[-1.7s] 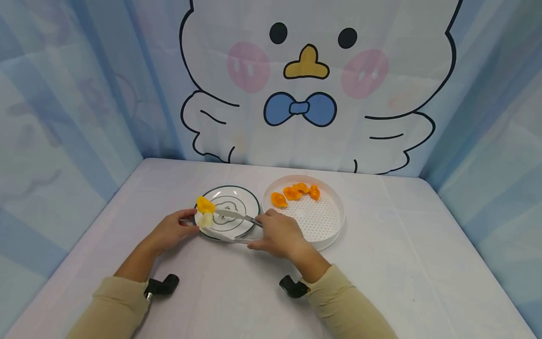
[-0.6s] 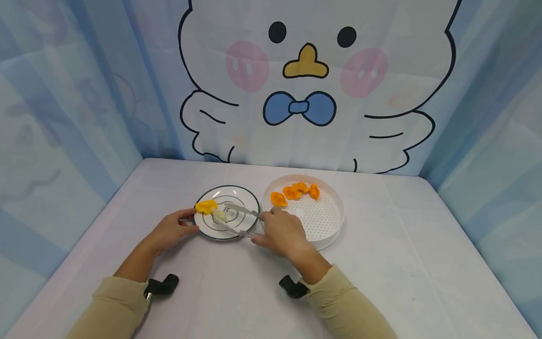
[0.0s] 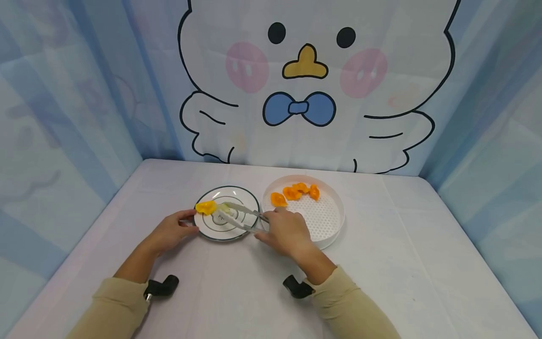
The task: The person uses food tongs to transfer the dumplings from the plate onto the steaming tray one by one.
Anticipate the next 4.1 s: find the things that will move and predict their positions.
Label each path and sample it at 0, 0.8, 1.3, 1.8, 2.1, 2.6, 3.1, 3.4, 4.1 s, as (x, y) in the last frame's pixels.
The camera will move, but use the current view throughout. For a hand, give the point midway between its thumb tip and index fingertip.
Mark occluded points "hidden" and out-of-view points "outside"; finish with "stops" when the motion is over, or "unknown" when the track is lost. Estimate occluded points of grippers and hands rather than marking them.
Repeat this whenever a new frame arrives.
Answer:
metal food tongs: (257, 222) (303, 216) (309, 223) (311, 223) (305, 218) (267, 215) (247, 220) (240, 219) (235, 217)
pale cream dumpling: (224, 208) (267, 194) (276, 205) (276, 213) stops
right hand: (261, 225) (306, 219) (316, 226) (318, 226) (310, 221) (274, 219) (254, 223) (249, 223) (246, 221)

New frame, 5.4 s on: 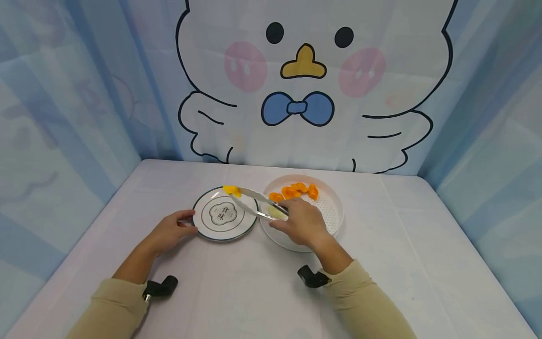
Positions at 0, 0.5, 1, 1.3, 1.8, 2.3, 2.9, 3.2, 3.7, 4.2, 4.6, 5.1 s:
metal food tongs: (268, 209) (295, 211) (316, 213) (323, 215) (328, 218) (330, 220) (345, 214) (354, 214) (368, 217) (377, 223) (378, 224) (372, 230)
yellow dumpling: (232, 190) (253, 189) (276, 193) (283, 195) (288, 201) (289, 208) stops
right hand: (275, 214) (300, 212) (321, 215) (328, 217) (332, 222) (335, 221) (347, 215) (356, 215) (368, 218) (376, 224) (376, 227) (373, 230)

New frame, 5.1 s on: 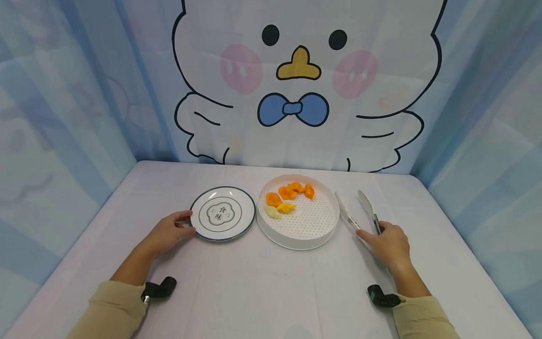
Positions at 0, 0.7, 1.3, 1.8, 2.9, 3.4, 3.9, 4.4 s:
left hand: (196, 221) (197, 221) (197, 220) (197, 220) (211, 207) (218, 213) (221, 218) (222, 221)
right hand: (368, 227) (369, 231) (374, 235) (373, 228) (352, 214) (345, 219) (337, 224) (331, 228)

